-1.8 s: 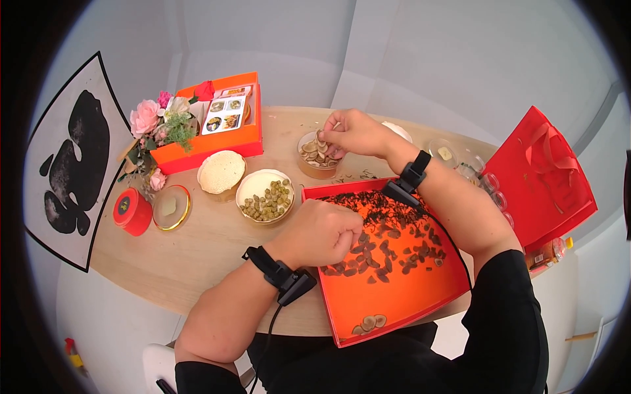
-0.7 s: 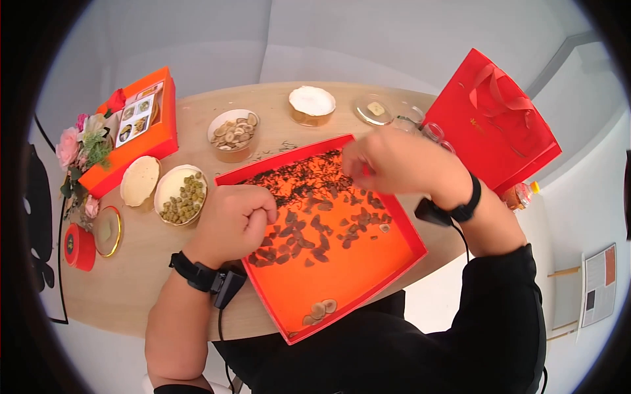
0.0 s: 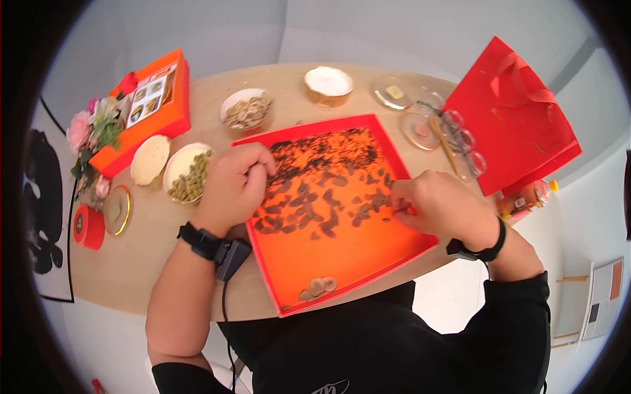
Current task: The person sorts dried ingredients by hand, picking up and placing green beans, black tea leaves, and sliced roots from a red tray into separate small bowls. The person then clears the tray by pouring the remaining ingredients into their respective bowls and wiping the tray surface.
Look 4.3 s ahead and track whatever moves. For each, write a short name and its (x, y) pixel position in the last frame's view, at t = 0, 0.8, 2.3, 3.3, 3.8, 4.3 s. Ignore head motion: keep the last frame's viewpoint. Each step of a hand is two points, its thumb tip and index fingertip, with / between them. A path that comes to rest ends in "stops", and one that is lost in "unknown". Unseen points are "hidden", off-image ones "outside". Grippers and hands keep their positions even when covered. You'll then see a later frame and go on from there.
bunch of pale round root slices: (321, 286) (318, 290) (310, 264) (321, 280) (320, 263) (320, 244)
right hand: (399, 219)/(400, 208) (332, 295)/(321, 284) (308, 287)/(305, 280) (331, 284)/(318, 277) (329, 285)/(324, 283) (314, 250)/(313, 250)

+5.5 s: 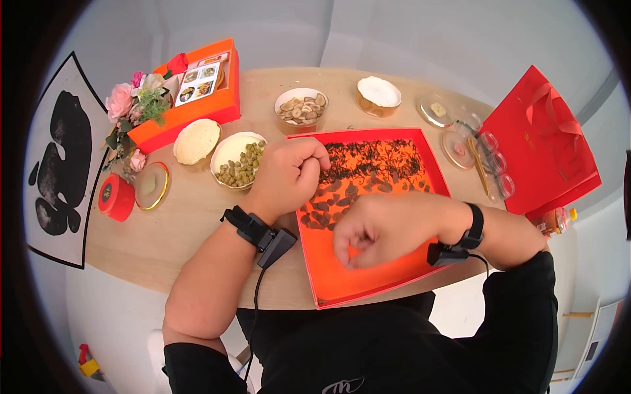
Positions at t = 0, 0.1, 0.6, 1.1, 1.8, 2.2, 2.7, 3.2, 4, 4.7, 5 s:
right hand: (358, 265)/(354, 265) (348, 222)/(346, 221) (301, 96)/(302, 96) (298, 92)/(296, 94) (304, 87)/(290, 87) (313, 105)/(291, 107) (320, 112)/(297, 113) (369, 118)/(358, 114) (439, 163)/(435, 158) (431, 192)/(423, 198) (431, 179)/(417, 174)

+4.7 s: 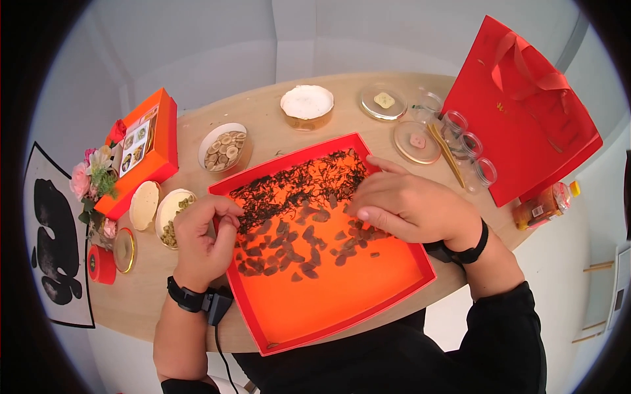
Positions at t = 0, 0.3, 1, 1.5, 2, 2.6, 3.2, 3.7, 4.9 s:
pile of brown dried slices: (304, 243) (304, 243) (304, 243) (304, 243) (304, 243) (268, 261) (255, 266) (262, 275) (308, 268)
right hand: (364, 219)/(364, 222) (362, 203)/(352, 195) (350, 229)/(335, 215) (332, 235)/(312, 213) (333, 247)/(314, 222) (290, 274)/(265, 252) (281, 291)/(253, 265) (280, 301)/(255, 275) (311, 290)/(289, 254)

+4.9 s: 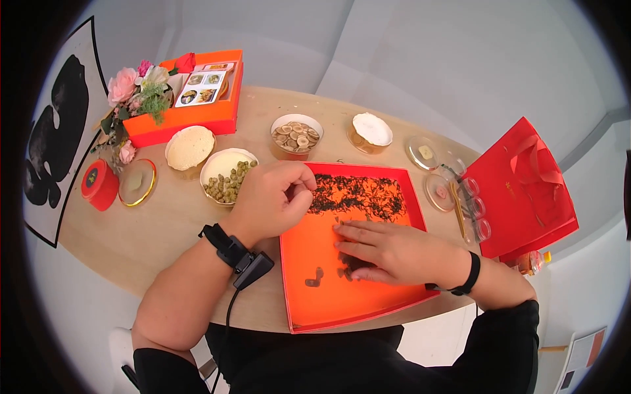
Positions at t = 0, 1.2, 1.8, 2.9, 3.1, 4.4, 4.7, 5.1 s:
pile of brown dried slices: (350, 261) (351, 260) (375, 246) (365, 254) stops
right hand: (355, 278)/(342, 244) (354, 264)/(344, 230) (346, 318)/(317, 290) (391, 294)/(396, 249) (394, 284)/(407, 241) (383, 278)/(389, 233) (381, 273)/(387, 237) (387, 264)/(392, 226)

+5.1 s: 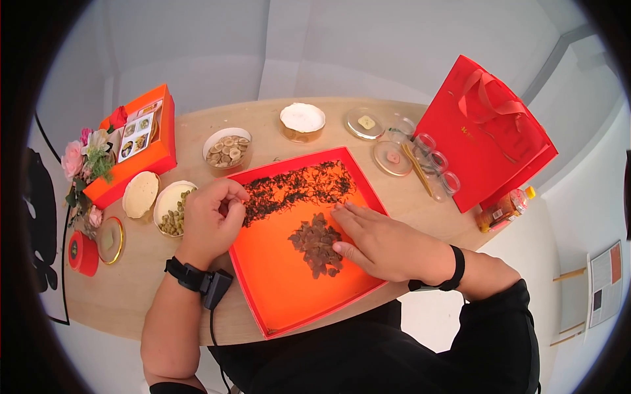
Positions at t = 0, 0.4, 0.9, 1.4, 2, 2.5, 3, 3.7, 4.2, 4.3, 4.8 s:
white paper bowl with gold sides: (302, 121) (302, 121) (302, 121) (302, 121) (302, 121) (302, 121) (302, 121) (299, 122) (296, 141) stops
pinch of brown dried slices: hidden hidden hidden (317, 250) (322, 242) (321, 221) (302, 132) (302, 121) (296, 134) (294, 125) (298, 132)
right hand: (339, 250)/(338, 209) (361, 259)/(356, 223) (340, 276)/(327, 238) (325, 261)/(307, 241) (326, 248)/(319, 243) (318, 234)/(311, 229) (299, 133)/(295, 132) (302, 118)/(301, 116) (296, 131)/(294, 130) (293, 123)/(292, 122) (297, 124)/(294, 123)

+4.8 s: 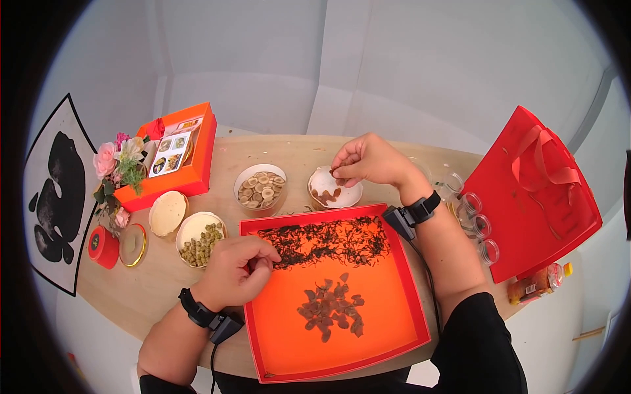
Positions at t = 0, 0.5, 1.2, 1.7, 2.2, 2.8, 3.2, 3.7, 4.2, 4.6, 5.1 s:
pinch of brown dried slices: hidden hidden hidden (333, 317) (328, 307) (329, 289) (338, 187) (345, 183) hidden hidden hidden
left hand: (262, 261)/(272, 260) (263, 260)/(272, 260) (286, 287)/(302, 259) (332, 335)/(346, 287) (328, 318)/(333, 302) (337, 297)/(337, 287) (344, 191)/(342, 186) (350, 179)/(346, 177) (350, 206)/(347, 192) (313, 337)/(345, 297) (321, 334)/(338, 300)
right hand: (337, 173)/(334, 170) (340, 173)/(333, 170) (367, 175)/(366, 161) (430, 186)/(415, 156) (494, 196)/(472, 158) (462, 145)/(453, 125) (437, 143)/(436, 127) (443, 144)/(440, 126) (443, 147)/(442, 130) (466, 157)/(457, 140) (465, 161)/(456, 142)

